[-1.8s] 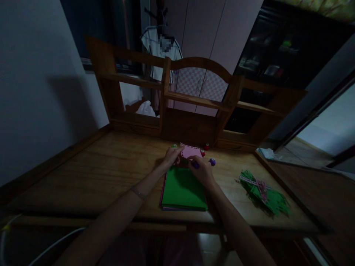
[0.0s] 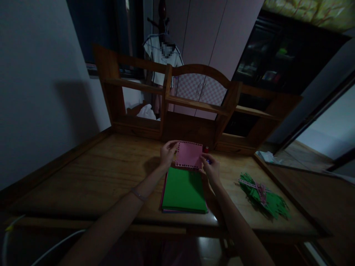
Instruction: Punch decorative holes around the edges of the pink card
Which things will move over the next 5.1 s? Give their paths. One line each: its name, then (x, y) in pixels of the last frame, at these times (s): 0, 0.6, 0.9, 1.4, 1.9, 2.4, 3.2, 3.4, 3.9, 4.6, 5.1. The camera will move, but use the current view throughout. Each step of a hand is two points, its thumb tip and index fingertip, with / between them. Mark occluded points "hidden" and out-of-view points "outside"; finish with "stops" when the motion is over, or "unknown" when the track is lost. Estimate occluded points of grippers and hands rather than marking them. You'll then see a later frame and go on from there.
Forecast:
pink card with punched edges: (189, 154) (188, 155) (189, 155) (189, 155) (189, 155) (187, 157) (197, 147) (196, 147) (189, 144) (179, 141) (181, 140)
left hand: (178, 144)/(179, 142) (178, 144)/(178, 143) (178, 144)/(178, 143) (178, 144)/(178, 143) (178, 143)/(178, 144) (177, 143)/(177, 144) (188, 149)/(186, 143) (194, 158)/(192, 159) unknown
right hand: (203, 158)/(201, 156) (202, 158)/(200, 156) (202, 158)/(200, 156) (202, 158)/(201, 156) (202, 158)/(200, 156) (201, 158)/(199, 158) (208, 155)/(207, 155) (207, 154)/(206, 155) (209, 153)/(203, 157) (209, 151)/(203, 159) (215, 151)/(204, 159)

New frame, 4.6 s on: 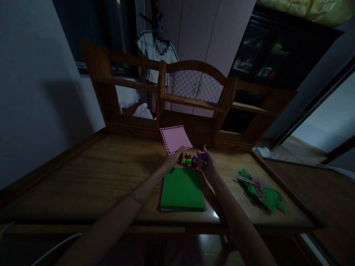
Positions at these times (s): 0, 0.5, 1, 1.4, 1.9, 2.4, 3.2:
pink card with punched edges: (175, 139) (177, 139) (180, 139) (185, 140) (185, 140) (187, 141) (182, 147)
purple craft punch: (204, 157) (205, 155) (197, 156) stops
right hand: (206, 149)/(200, 157) (212, 148)/(202, 156) (200, 150)/(193, 156) (198, 150)/(193, 160) stops

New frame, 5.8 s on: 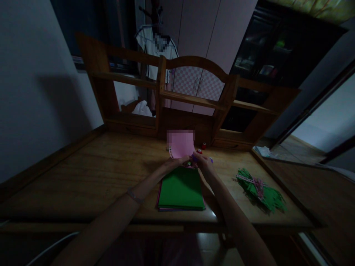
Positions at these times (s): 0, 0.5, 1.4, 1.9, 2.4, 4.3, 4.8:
purple craft punch: (193, 157) (194, 156) (200, 154) (200, 154) (195, 158) (191, 162) (192, 162)
right hand: (195, 153)/(193, 161) (196, 152)/(194, 160) (203, 147)/(197, 156) (202, 148)/(198, 157) (196, 151)/(198, 163) (192, 155)/(193, 165) (192, 156)/(192, 166)

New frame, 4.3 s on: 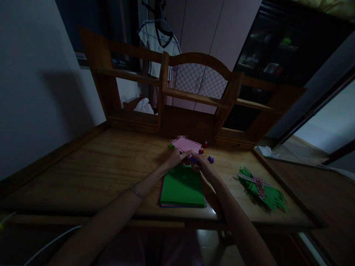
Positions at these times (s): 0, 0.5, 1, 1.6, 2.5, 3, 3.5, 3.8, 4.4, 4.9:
pink card with punched edges: (187, 146) (187, 146) (188, 146) (188, 145) (185, 144) (185, 144) (181, 140) (179, 138) (187, 144) (193, 144)
purple craft punch: (193, 160) (194, 160) (194, 160) (193, 160) (199, 156) (200, 155) (205, 153) stops

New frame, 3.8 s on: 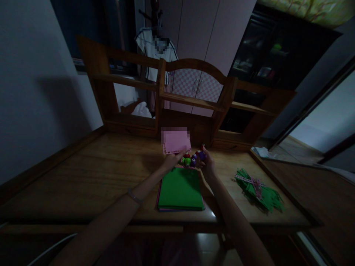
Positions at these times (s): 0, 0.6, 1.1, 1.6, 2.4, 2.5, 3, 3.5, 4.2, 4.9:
pink card with punched edges: (176, 141) (185, 147) (190, 147) (192, 146) (192, 147) (191, 147) (192, 148) (192, 148) (194, 145) (195, 146)
left hand: (186, 151)/(185, 159) (191, 160)/(192, 158) (193, 161)/(192, 162) (193, 158)/(193, 159) (193, 162)/(195, 159) (193, 163)/(195, 159) (193, 164)/(196, 160) (194, 162)/(195, 159) (192, 157)/(191, 156) (188, 152)/(187, 152)
right hand: (204, 149)/(204, 160) (205, 150)/(201, 151) (203, 150)/(198, 154) (203, 151)/(197, 153) (203, 151)/(196, 153) (203, 151)/(196, 153) (203, 151)/(195, 153) (203, 151)/(194, 152) (200, 151)/(194, 150) (199, 151)/(193, 150)

